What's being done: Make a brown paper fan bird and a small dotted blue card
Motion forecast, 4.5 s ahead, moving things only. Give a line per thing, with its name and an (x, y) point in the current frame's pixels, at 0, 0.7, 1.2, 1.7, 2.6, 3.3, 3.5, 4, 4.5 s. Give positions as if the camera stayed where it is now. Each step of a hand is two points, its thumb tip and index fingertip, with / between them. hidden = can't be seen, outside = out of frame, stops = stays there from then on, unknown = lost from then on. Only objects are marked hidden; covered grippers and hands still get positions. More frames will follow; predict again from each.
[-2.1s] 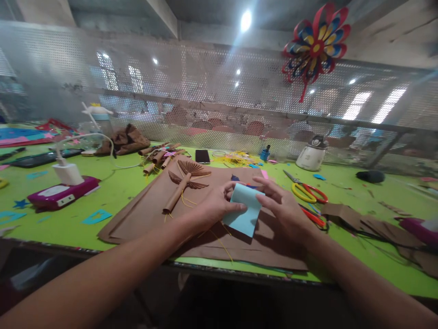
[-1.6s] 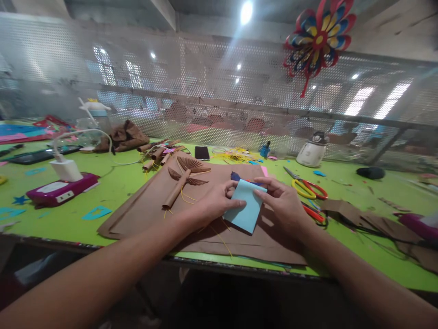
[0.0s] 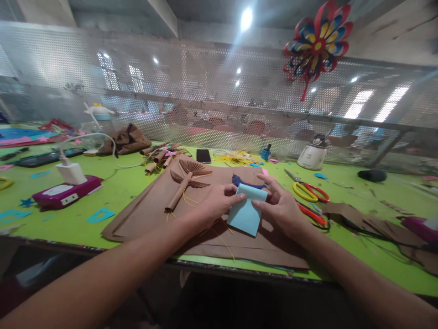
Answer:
light blue folded paper: (247, 210) (249, 208) (247, 202) (248, 200) stops
right hand: (254, 202)/(256, 176) (255, 200)/(257, 176) (258, 198)/(253, 192) (258, 197)/(255, 196) (258, 198)/(255, 193) (259, 198)/(256, 192) (259, 197)/(255, 193) (258, 197)/(253, 194) (256, 201)/(250, 193)

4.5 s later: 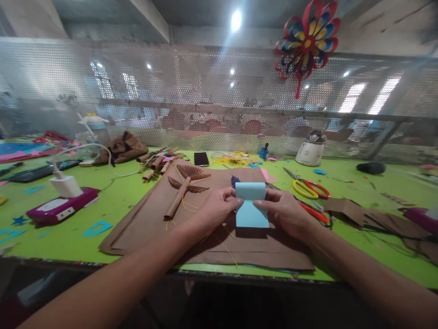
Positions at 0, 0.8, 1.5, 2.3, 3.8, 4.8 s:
right hand: (256, 203)/(250, 195) (256, 205)/(251, 196) (256, 204)/(255, 197) (259, 202)/(258, 198) (264, 202)/(265, 200) (260, 205)/(258, 204)

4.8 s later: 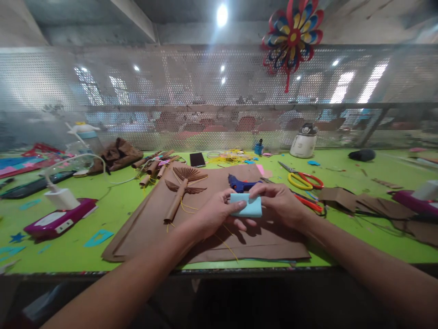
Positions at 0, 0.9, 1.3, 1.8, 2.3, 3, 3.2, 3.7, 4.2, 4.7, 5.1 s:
light blue folded paper: (247, 205) (243, 203) (246, 209) (246, 214) (246, 210) (245, 198) (244, 197) (240, 193) (242, 194) (245, 202) (239, 194)
left hand: (249, 204)/(248, 200) (249, 204)/(241, 199) (249, 204)/(243, 205) (243, 199)/(242, 210) (242, 200)/(241, 208) (238, 192)/(233, 203) (238, 191)/(233, 201) (249, 206)/(242, 193) (247, 206)/(237, 182) (248, 215)/(242, 199) (233, 190)/(229, 194)
right hand: (255, 201)/(254, 201) (250, 198)/(248, 201) (248, 200)/(250, 206) (249, 203)/(249, 209) (251, 199)/(252, 206) (250, 204)/(254, 207) (250, 203)/(257, 208) (244, 204)/(247, 208) (247, 201)/(254, 206) (246, 200)/(252, 206) (250, 194)/(253, 209)

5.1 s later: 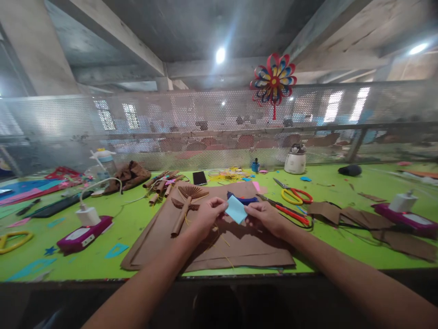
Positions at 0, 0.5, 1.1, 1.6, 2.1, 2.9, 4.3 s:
light blue folded paper: (236, 209) (233, 208) (235, 210) (236, 210) (236, 213) (236, 216) (241, 229)
left hand: (231, 205)/(228, 209) (236, 210)/(239, 216) (229, 205)/(241, 204) (237, 214)/(238, 202) (243, 224)/(239, 198) unknown
right hand: (244, 209)/(248, 222) (243, 215)/(243, 226) (247, 216)/(247, 229) (243, 223)/(244, 234) (242, 217)/(237, 199) (242, 219)/(236, 205) (241, 222)/(237, 210)

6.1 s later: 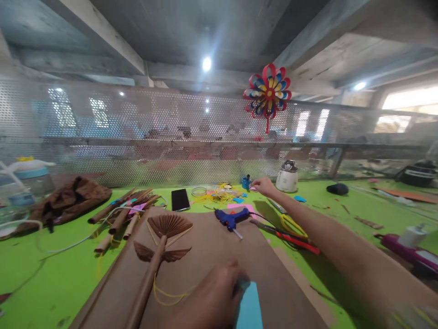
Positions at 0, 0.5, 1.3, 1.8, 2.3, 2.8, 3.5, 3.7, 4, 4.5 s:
light blue folded paper: (250, 309) (251, 313) (254, 319) (256, 327) outside stops
small blue paint jar: (246, 184) (244, 183) (239, 245) (243, 251) stops
blue and black marker: (248, 177) (247, 178) (251, 229) (257, 237) (258, 237) (273, 223) (278, 271) (274, 272) (273, 273) (280, 274)
right hand: (251, 186)/(250, 185) (244, 182)/(246, 179) (241, 247)/(233, 216) (253, 255)/(247, 232) (255, 240)/(253, 237) (279, 213)/(278, 219) (278, 246)/(283, 259) (275, 249)/(273, 257) (275, 253)/(273, 262) (276, 257)/(276, 259)

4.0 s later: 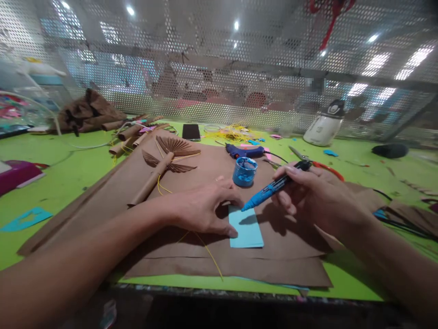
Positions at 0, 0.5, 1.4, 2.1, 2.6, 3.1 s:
blue and black marker: (275, 186) (283, 190) (280, 189) (281, 189) (291, 194) hidden
right hand: (285, 169)/(277, 180) (283, 175)/(283, 178) (283, 178)/(284, 182) (279, 182)/(281, 187) (280, 189)/(285, 194) unknown

